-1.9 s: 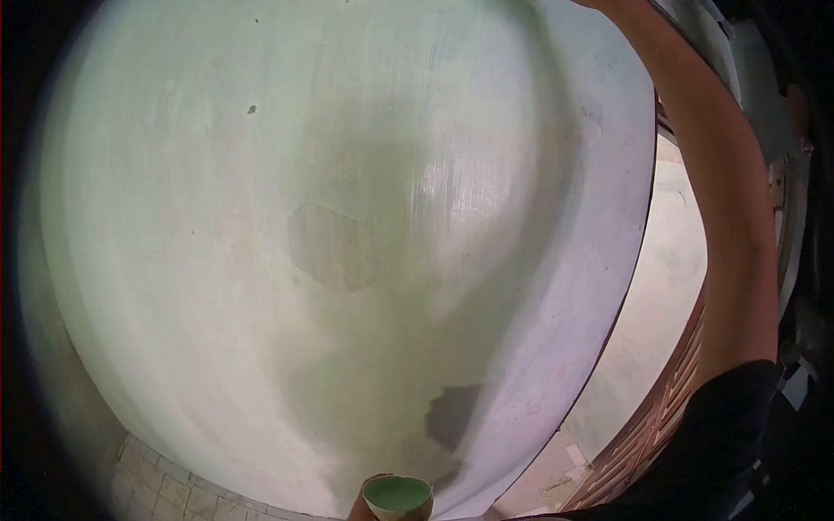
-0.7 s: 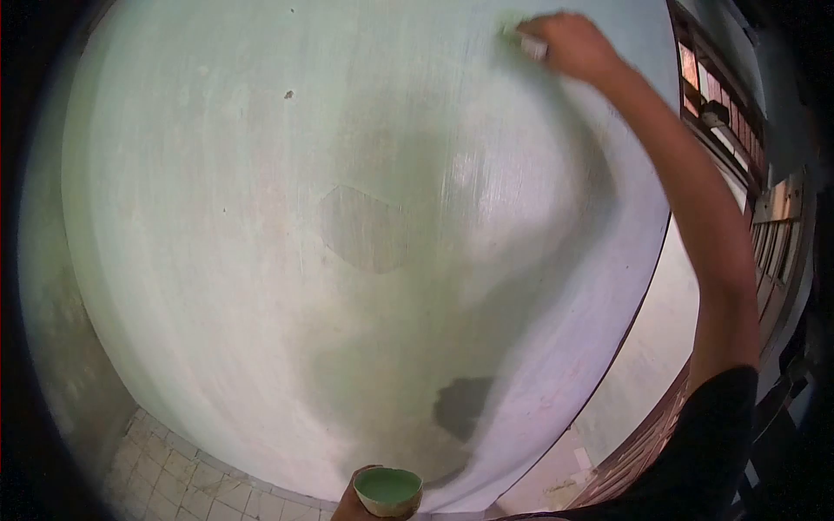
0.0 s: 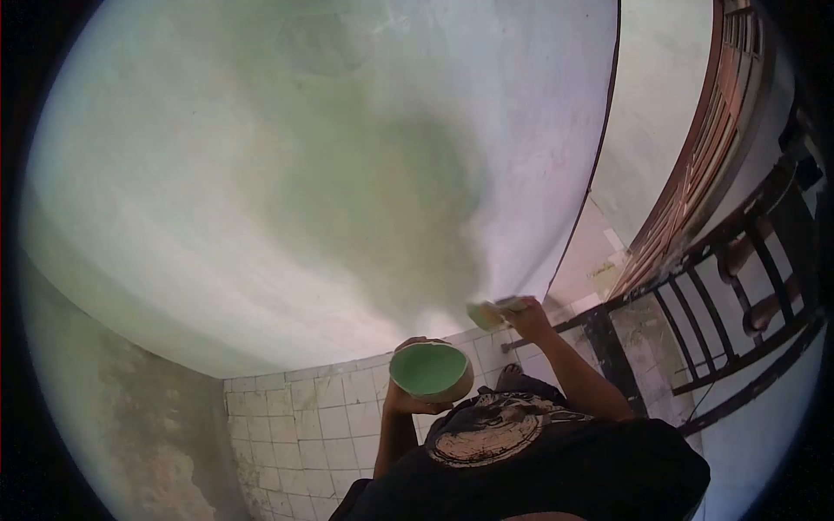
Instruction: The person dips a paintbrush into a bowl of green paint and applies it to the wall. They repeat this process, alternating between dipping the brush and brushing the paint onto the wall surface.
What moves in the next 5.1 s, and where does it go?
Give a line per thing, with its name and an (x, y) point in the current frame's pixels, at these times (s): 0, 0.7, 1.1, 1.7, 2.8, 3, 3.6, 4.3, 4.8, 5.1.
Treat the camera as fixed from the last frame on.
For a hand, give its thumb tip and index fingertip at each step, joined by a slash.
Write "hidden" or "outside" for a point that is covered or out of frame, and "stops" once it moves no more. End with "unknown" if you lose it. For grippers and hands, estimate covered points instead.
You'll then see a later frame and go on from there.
green paint bowl: (431, 373) (399, 497) outside outside outside outside outside outside outside outside
paintbrush: (495, 311) (490, 412) (486, 438) (554, 446) (523, 461) (459, 478) (411, 488) (413, 477) (396, 477) outside
left hand: (450, 411)/(425, 340) outside/(383, 470) outside/(409, 501) outside outside outside outside outside outside outside
right hand: (503, 313)/(502, 303) (501, 408)/(500, 407) (493, 436)/(491, 432) (568, 439)/(559, 442) (536, 455)/(528, 457) (469, 475)/(463, 474) (418, 485)/(415, 484) (421, 473)/(420, 471) (412, 484)/(407, 470) outside

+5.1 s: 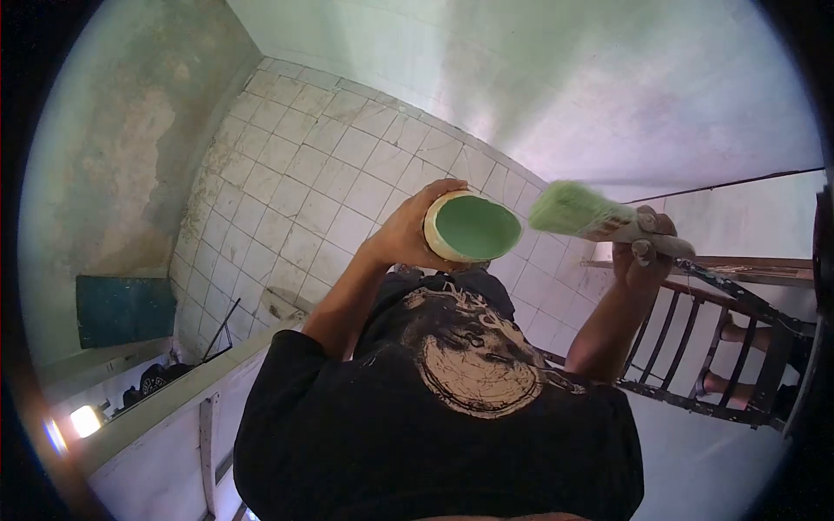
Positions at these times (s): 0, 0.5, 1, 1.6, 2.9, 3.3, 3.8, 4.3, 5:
green paint bowl: (473, 228) (470, 241) (470, 248) (467, 244) (473, 235) (469, 231) (470, 220) (478, 216) (488, 227)
paintbrush: (606, 221) (546, 248) (530, 254) (516, 253) (535, 259) (535, 261) (567, 243) (568, 216) (575, 228)
left hand: (460, 270)/(463, 182) (456, 279)/(462, 198) (459, 285)/(465, 207) (459, 279)/(465, 203) (466, 275)/(472, 199) (467, 269)/(465, 194) (470, 264)/(463, 178) (475, 266)/(471, 169) (482, 276)/(485, 182)
right hand: (643, 249)/(650, 215) (553, 266)/(550, 239) (529, 273)/(515, 249) (519, 270)/(505, 246) (540, 281)/(530, 248) (541, 281)/(531, 256) (572, 267)/(584, 250) (586, 245)/(603, 228) (594, 256)/(613, 243)

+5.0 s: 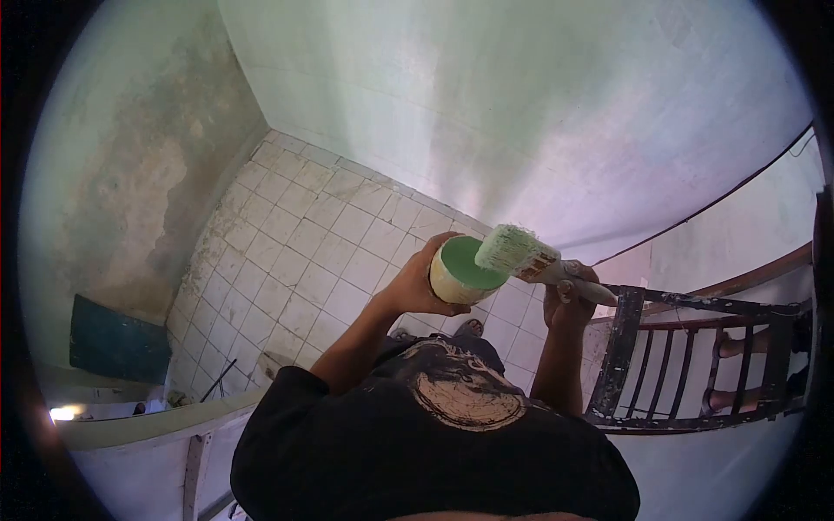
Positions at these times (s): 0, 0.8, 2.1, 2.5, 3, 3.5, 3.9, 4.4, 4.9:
green paint bowl: (467, 271) (461, 289) (459, 288) (455, 292) (452, 290) (460, 285) (507, 273) (617, 247) (661, 229)
paintbrush: (540, 266) (524, 282) (521, 275) (512, 275) (512, 276) (528, 276) (560, 273) (640, 243) (672, 231)
left hand: (464, 312)/(462, 235) (460, 326)/(460, 256) (458, 322)/(456, 254) (455, 329)/(450, 259) (455, 328)/(448, 257) (461, 311)/(468, 261) (504, 308)/(512, 246) (617, 275)/(623, 233) (665, 251)/(666, 227)
right hand: (558, 286)/(574, 273) (543, 293)/(552, 280) (547, 288)/(552, 274) (541, 285)/(543, 273) (537, 285)/(540, 271) (552, 282)/(547, 273) (580, 283)/(575, 275) (651, 253)/(648, 248) (681, 241)/(678, 235)

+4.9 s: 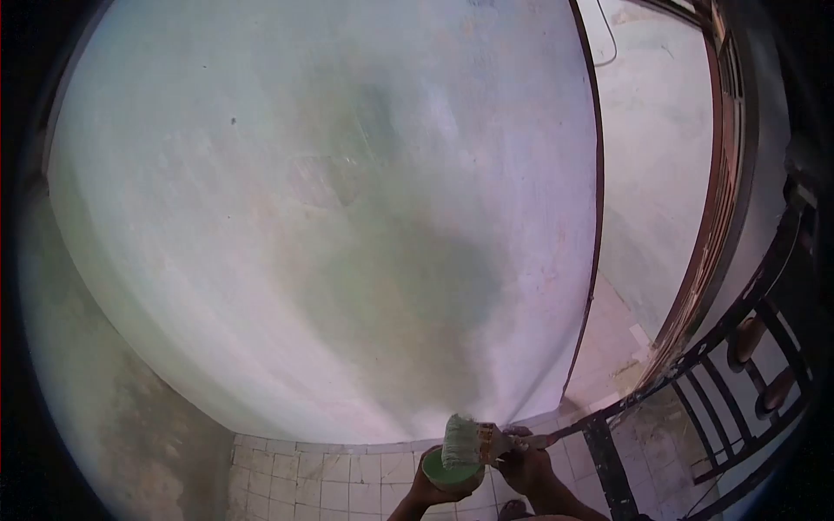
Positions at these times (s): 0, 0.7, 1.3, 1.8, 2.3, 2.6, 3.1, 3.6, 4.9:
green paint bowl: (451, 472) (391, 474) (335, 473) (379, 425) (434, 354) (426, 355) (386, 360) (379, 356) (395, 366)
paintbrush: (490, 443) (413, 450) (352, 461) (422, 403) (492, 286) (515, 92) outside outside hidden
left hand: (471, 491)/(468, 453) (397, 495)/(395, 452) (338, 493)/(343, 451) (382, 455)/(380, 406) (440, 389)/(429, 337) (433, 390)/(420, 334) (404, 389)/(382, 347) (398, 384)/(379, 340) (408, 391)/(393, 351)
right hand: (516, 439)/(510, 432) (437, 448)/(434, 441) (369, 463)/(371, 459) (441, 405)/(440, 403) (512, 290)/(509, 287) (528, 90)/(527, 82) outside outside outside

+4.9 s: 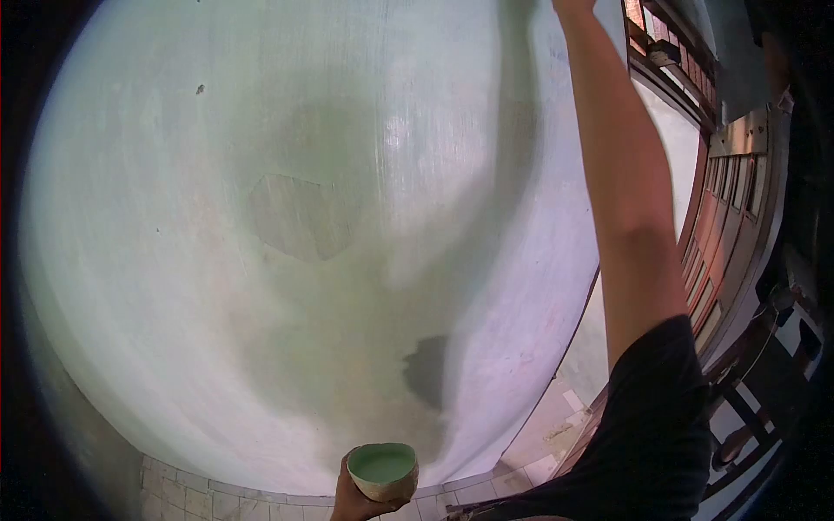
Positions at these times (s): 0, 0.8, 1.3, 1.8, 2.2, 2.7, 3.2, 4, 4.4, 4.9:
green paint bowl: (383, 472) (392, 476) (386, 494) (377, 504) (386, 515) outside outside (381, 520) (360, 506) (377, 496)
paintbrush: hidden hidden (553, 236) (546, 270) (540, 295) (526, 283) (514, 273) (544, 286) outside (539, 237)
left hand: (409, 505)/(374, 449) (416, 509)/(380, 455) outside/(375, 473) outside/(368, 480) outside/(372, 486) outside/(369, 493) outside/(369, 497) outside/(373, 494) outside/(355, 480) outside/(362, 471)
right hand: outside outside (552, 218)/(560, 234) outside/(568, 5) (542, 284)/(542, 289) (567, 103)/(563, 110) (519, 261)/(520, 268) (555, 283)/(565, 271) outside (555, 233)/(539, 219)

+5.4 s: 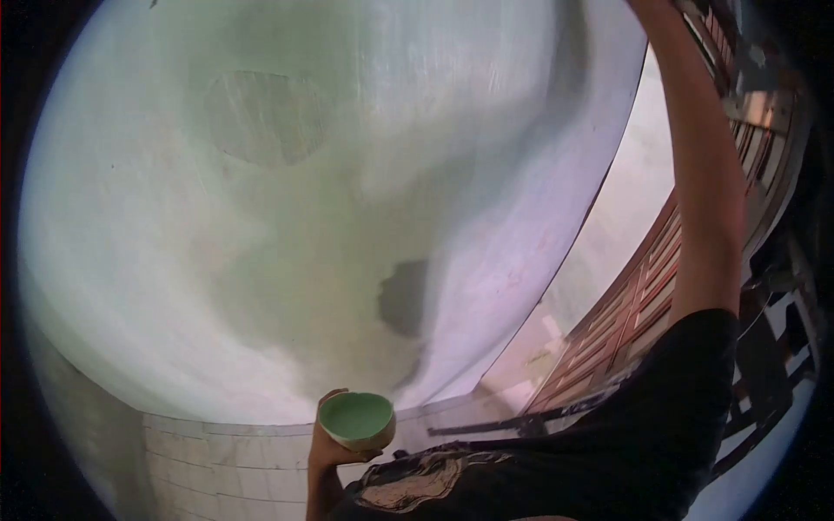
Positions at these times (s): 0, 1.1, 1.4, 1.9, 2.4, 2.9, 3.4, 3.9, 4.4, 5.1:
green paint bowl: hidden (322, 451) (324, 444) (315, 444) (319, 441) (320, 446) (324, 450) (354, 450) (363, 450) (371, 450)
paintbrush: hidden (545, 123) (514, 279) (517, 266) (520, 253) (628, 105) (497, 238) (476, 292) (517, 234) (491, 260)

